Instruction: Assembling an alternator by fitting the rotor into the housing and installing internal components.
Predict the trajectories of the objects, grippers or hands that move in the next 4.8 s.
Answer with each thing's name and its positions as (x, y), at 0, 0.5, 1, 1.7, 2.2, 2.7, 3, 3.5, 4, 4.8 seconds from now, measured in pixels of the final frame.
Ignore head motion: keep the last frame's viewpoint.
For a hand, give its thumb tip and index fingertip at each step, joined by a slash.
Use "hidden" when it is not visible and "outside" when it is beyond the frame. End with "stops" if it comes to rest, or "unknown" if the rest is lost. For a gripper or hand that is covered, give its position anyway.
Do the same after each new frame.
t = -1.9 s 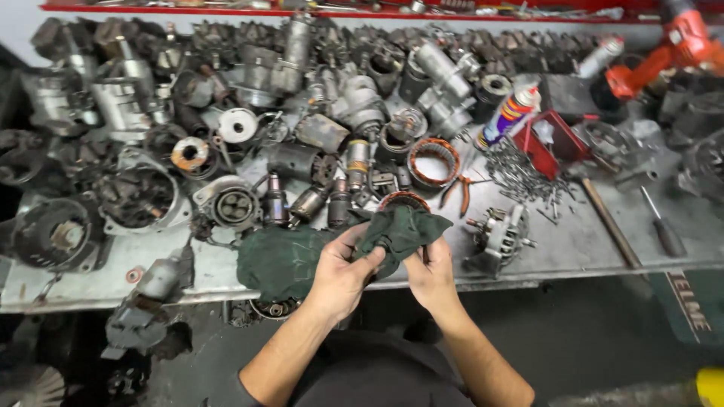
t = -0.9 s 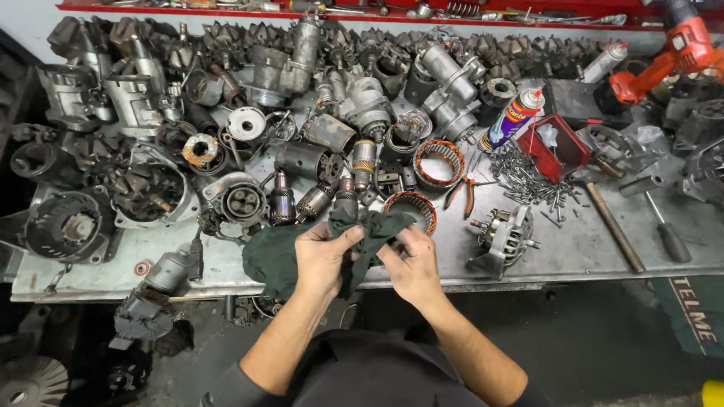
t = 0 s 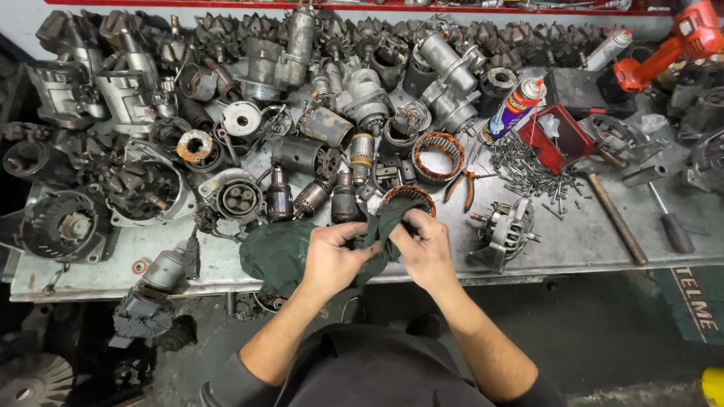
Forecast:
dark green rag: (322, 246) (320, 246) (314, 244) (324, 243) (316, 246) (309, 248) (312, 247) (325, 243) (308, 241) (314, 247)
round steel spacer ring: hidden hidden hidden (356, 226) hidden hidden hidden (345, 222) (403, 228) (546, 261)
left hand: (378, 245)/(373, 227) (356, 226)/(360, 218) (343, 223)/(362, 217) (353, 231)/(355, 214) (347, 226)/(358, 217) (345, 225)/(358, 220) (347, 225)/(362, 222) (336, 220)/(344, 214) (333, 219)/(344, 220) (442, 228)/(435, 214)
right hand: (390, 224)/(391, 222) (378, 232)/(379, 236) (360, 242)/(364, 223) (397, 221)/(395, 212) (366, 247)/(367, 236) (365, 251)/(367, 240) (365, 251)/(363, 237) (406, 205)/(413, 197) (385, 234)/(397, 223) (547, 258)/(546, 251)

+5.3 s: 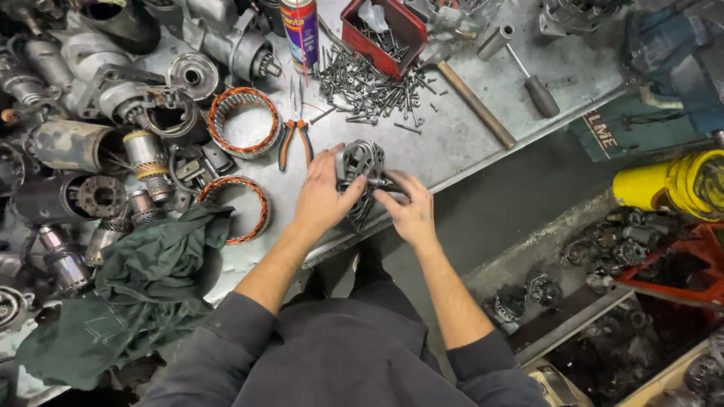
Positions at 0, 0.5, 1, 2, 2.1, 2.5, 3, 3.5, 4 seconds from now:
round steel spacer ring: (387, 184) (386, 183) (384, 183) (378, 186) (377, 185) (377, 180) (374, 183) (371, 184) hidden

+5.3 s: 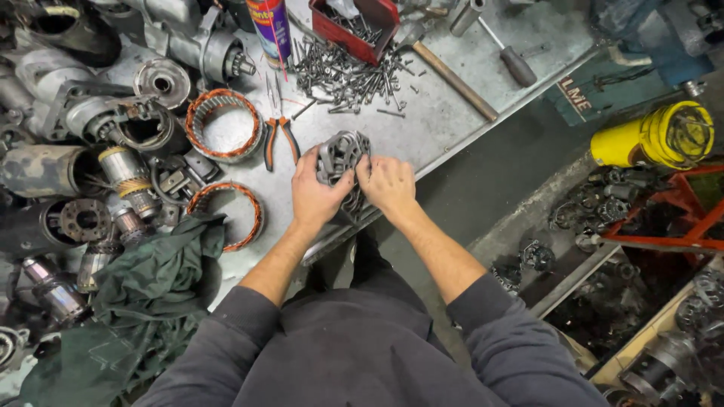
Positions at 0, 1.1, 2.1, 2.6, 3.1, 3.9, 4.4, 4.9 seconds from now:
alternator housing with rotor: (343, 167) (341, 174) (347, 195) (344, 183) (344, 194) (343, 199) stops
steel tube socket: (466, 17) outside (381, 132) (366, 116) (351, 121) (348, 130) (345, 135) (343, 140)
wooden-handled hammer: (449, 76) (449, 76) (449, 76) (439, 77) (463, 103) (421, 135) (458, 103) (420, 145)
left hand: (349, 172)/(320, 145) (351, 169)/(308, 169) (382, 169)/(369, 155) (374, 154)/(364, 136) (367, 152)/(347, 151) (360, 158)/(342, 157) (356, 162)/(341, 160) (355, 163)/(342, 160)
right hand: (366, 167)/(368, 160) outside (401, 136)/(390, 118) (458, 112)/(466, 92) (480, 135)/(488, 149) (461, 162)/(468, 162) (461, 156)/(474, 159) (448, 170)/(461, 171)

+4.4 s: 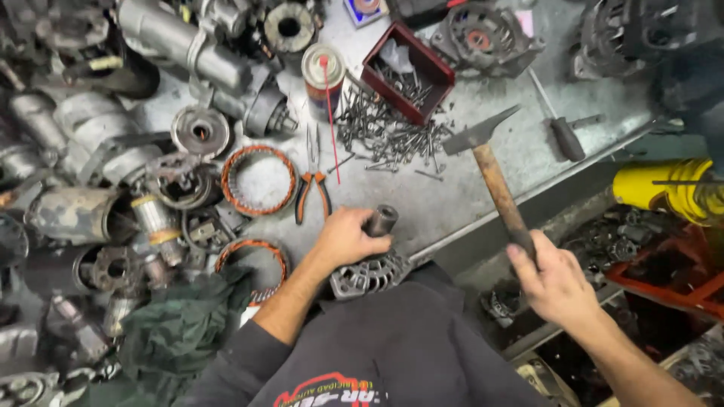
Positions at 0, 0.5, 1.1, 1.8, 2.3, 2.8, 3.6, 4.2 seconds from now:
alternator housing with rotor: (366, 269) (367, 272) (364, 269) (360, 257) (360, 257) (365, 253) (368, 243) (371, 245)
steel tube socket: (381, 220) (378, 224) (375, 219) (376, 152) (386, 159) (396, 207) (413, 213) (441, 174)
wooden-handled hammer: (500, 192) (453, 224) (444, 208) (516, 168) (501, 157) (512, 153) stops
left hand: (388, 243)/(371, 233) (387, 244)/(372, 235) (385, 241)/(370, 231) (387, 167)/(362, 158) (396, 174)/(367, 164) (366, 272)/(348, 238) (374, 255)/(344, 249) (372, 246)/(345, 244)
right hand: (499, 262)/(510, 260) (482, 271)/(494, 268) (472, 254)/(484, 251) (514, 210)/(532, 214) (487, 201)/(514, 197) (451, 277)/(465, 268) (423, 222)/(426, 192) (449, 185)/(456, 165)

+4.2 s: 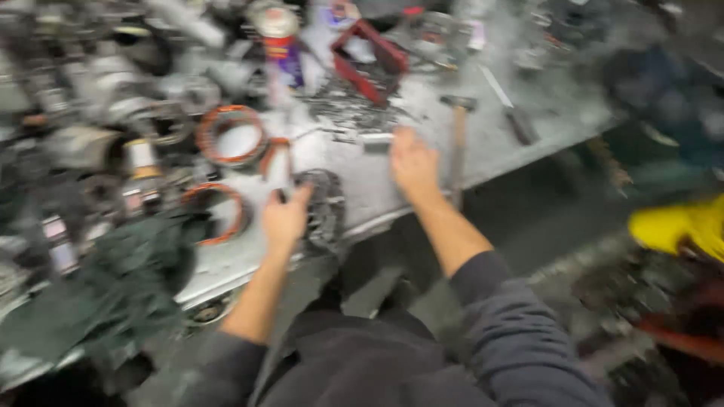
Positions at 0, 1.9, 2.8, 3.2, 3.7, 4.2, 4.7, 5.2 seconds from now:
alternator housing with rotor: (319, 208) (331, 195) (333, 199) (329, 201) (333, 203) (330, 203) stops
round metal pulley: hidden hidden (408, 203) (373, 187) (377, 189) (376, 189) (376, 187) (445, 92)
left hand: (304, 186)/(288, 194) (330, 171)/(311, 174) (323, 178)/(297, 180) (320, 183)/(291, 180) (320, 181)/(295, 179) stops
right hand: (389, 154)/(393, 136) (460, 168)/(464, 158) (398, 217)/(405, 207) (377, 190)/(382, 180) (377, 193)/(383, 188) (406, 165)/(414, 150) (373, 202)/(372, 169) (438, 103)/(449, 68)

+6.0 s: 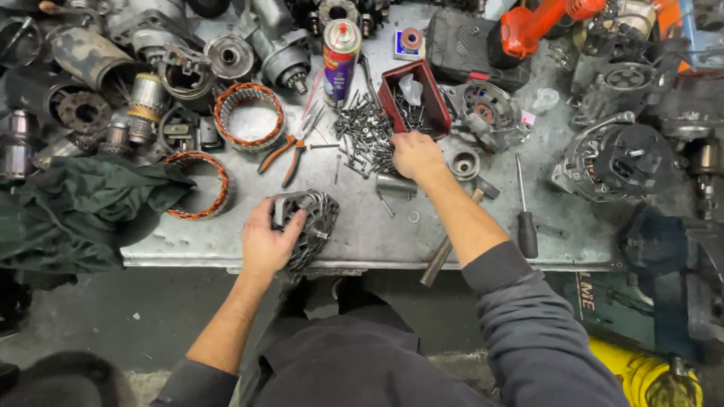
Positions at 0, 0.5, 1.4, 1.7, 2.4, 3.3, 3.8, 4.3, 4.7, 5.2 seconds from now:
alternator housing with rotor: (307, 226) (301, 230) stops
small steel nut: hidden hidden hidden (389, 143) (320, 249) (318, 245) (320, 246) (323, 244) (322, 246) (348, 246)
right hand: (401, 150)/(396, 144) (394, 143)/(394, 145) (385, 137)/(397, 127) (390, 131)/(396, 138) (319, 257)/(323, 241) (310, 252)/(326, 240) (311, 264)/(333, 251) (320, 247)/(330, 242) (306, 254)/(320, 235) (345, 249)/(344, 238)

